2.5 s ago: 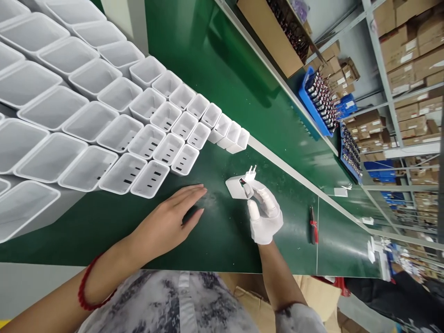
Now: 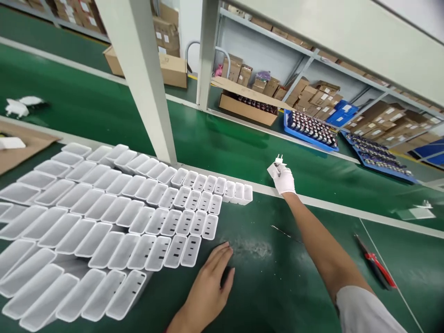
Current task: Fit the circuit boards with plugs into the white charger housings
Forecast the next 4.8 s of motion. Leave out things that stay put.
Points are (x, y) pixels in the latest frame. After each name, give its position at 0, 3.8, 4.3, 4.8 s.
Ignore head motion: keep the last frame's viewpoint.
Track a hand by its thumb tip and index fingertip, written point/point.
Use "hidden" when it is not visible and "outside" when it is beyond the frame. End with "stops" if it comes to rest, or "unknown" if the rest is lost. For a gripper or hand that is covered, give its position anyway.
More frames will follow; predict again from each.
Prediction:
white charger with plug: (275, 169) (405, 210) stops
bunch of white charger housings: hidden outside outside (234, 225)
right hand: (275, 170)/(277, 163) outside outside (243, 241)/(229, 242)

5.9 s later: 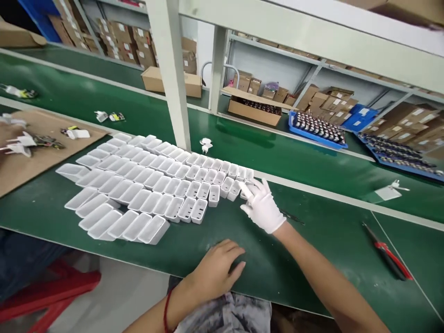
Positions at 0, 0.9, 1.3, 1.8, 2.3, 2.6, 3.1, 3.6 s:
white charger housing: hidden (264, 209) (259, 227) stops
circuit board with plug: (206, 145) (206, 145) (206, 145) (234, 158) (278, 179) (287, 226) (298, 252) (272, 244)
left hand: (242, 265)/(247, 258) (253, 223)/(257, 204) (258, 241)/(260, 218) (261, 243)/(261, 217) (258, 237)/(259, 218) stops
right hand: (245, 203)/(238, 184) (250, 223)/(267, 188) (279, 192)/(277, 176) (229, 149)/(239, 156) (263, 170)/(265, 159) (288, 224)/(284, 202) (298, 235)/(281, 213) (271, 232)/(268, 220)

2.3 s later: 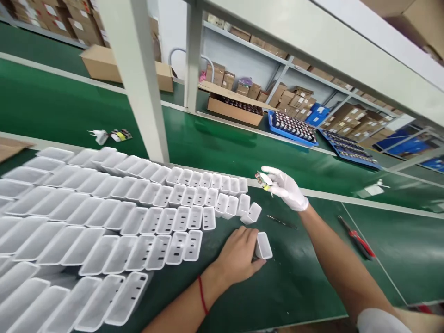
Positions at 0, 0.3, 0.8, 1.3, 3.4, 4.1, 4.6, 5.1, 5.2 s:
white charger housing: (264, 246) (268, 246) (267, 245) (264, 245) hidden (285, 223) (277, 177) (300, 192) (300, 192)
white charger housing: (252, 214) (252, 214) (252, 214) (252, 214) (252, 214) (252, 214) (254, 213) (251, 225) (253, 226)
circuit board with plug: (264, 180) (278, 228) (293, 255) (268, 252) hidden (287, 207) (287, 169) (274, 163) (274, 163)
circuit board with plug: (114, 136) (114, 136) (114, 136) (114, 136) (114, 136) (114, 136) (114, 136) (114, 136) (238, 163)
left hand: (264, 260)/(261, 237) (262, 255)/(262, 234) (262, 257)/(262, 237) (261, 258)/(262, 237) (262, 244)/(256, 235) (250, 231)/(249, 217) (241, 229)/(253, 215) (258, 241)/(258, 233) (257, 243)/(257, 228)
right hand: (262, 185)/(260, 170) (296, 246)/(287, 218) (310, 258)/(284, 230) (278, 255)/(272, 239) unknown

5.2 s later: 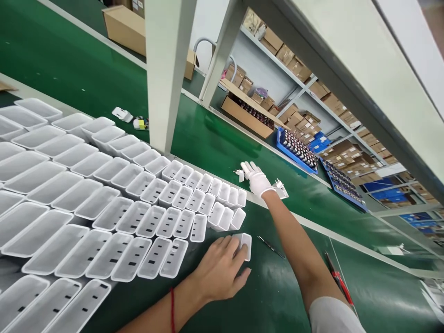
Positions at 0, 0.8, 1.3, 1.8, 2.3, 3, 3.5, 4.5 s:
white charger housing: (243, 246) (247, 255) (245, 266) (246, 270) (249, 267) hidden hidden (274, 267)
circuit board with plug: (244, 173) (297, 267) (269, 266) (259, 264) (251, 262) hidden hidden (279, 255)
left hand: (245, 267)/(247, 249) (244, 269)/(249, 239) (242, 276)/(250, 255) (241, 276)/(248, 261) (240, 275)/(247, 258) (248, 263)/(245, 241) (245, 249)/(242, 241) (245, 250)/(244, 243)
right hand: (255, 181)/(243, 165) (290, 258)/(282, 230) (260, 290)/(278, 241) (254, 284)/(270, 244) (242, 290)/(255, 256) unknown

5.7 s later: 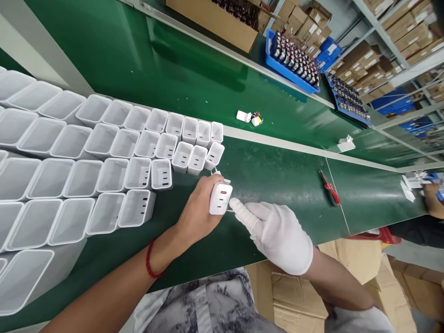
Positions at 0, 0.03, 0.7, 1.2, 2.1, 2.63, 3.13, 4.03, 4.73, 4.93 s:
white charger housing: (220, 198) (221, 198) (222, 201) (223, 203) (220, 201) (216, 210) (217, 206) (220, 204) stops
circuit board with plug: (253, 118) (253, 118) (253, 118) (253, 118) (253, 118) (301, 131) (304, 139) (262, 178) stops
black metal tweezers: (231, 210) (231, 208) (227, 208) (228, 211) (248, 194) hidden hidden (226, 215) (234, 218) (227, 216)
left hand: (220, 202)/(224, 183) (221, 203)/(224, 184) (222, 204)/(225, 186) (225, 209)/(228, 187) (220, 209)/(226, 188) (224, 208)/(222, 194) (227, 209)/(228, 192) (222, 208)/(224, 187) (222, 209)/(227, 190) (220, 209)/(227, 190)
right hand: (255, 213)/(232, 199) (253, 212)/(232, 198) (247, 211)/(236, 203) (252, 214)/(234, 201) (260, 201)/(253, 184) (299, 133)/(309, 129) (288, 145)/(290, 136) (250, 223)/(236, 205) (247, 224)/(240, 213) (250, 218)/(235, 205)

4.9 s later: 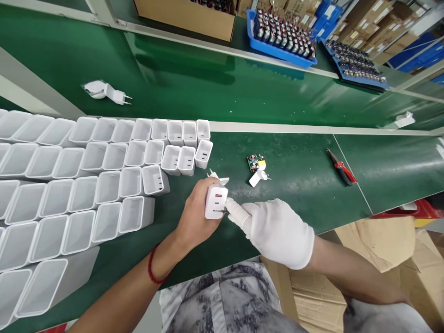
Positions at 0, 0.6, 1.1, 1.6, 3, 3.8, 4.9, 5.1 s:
white charger housing: (216, 202) (215, 200) (216, 205) (215, 205) (222, 207) (220, 207) (292, 103) (294, 104)
black metal tweezers: (223, 211) (240, 209) (254, 208) (226, 217) (229, 220) (249, 209) hidden hidden
left hand: (217, 205)/(219, 186) (215, 205)/(218, 185) (216, 202)/(219, 184) (212, 202)/(216, 184) (215, 207)/(225, 191) (217, 205)/(222, 189) (218, 191)/(224, 175) (205, 182)/(210, 163)
right hand: (244, 210)/(229, 199) (240, 226)/(233, 218) (248, 211)/(238, 196) (250, 220)/(233, 206) (250, 219)/(238, 207) (248, 212)/(243, 189) (294, 102)/(297, 99) (297, 110)/(305, 102)

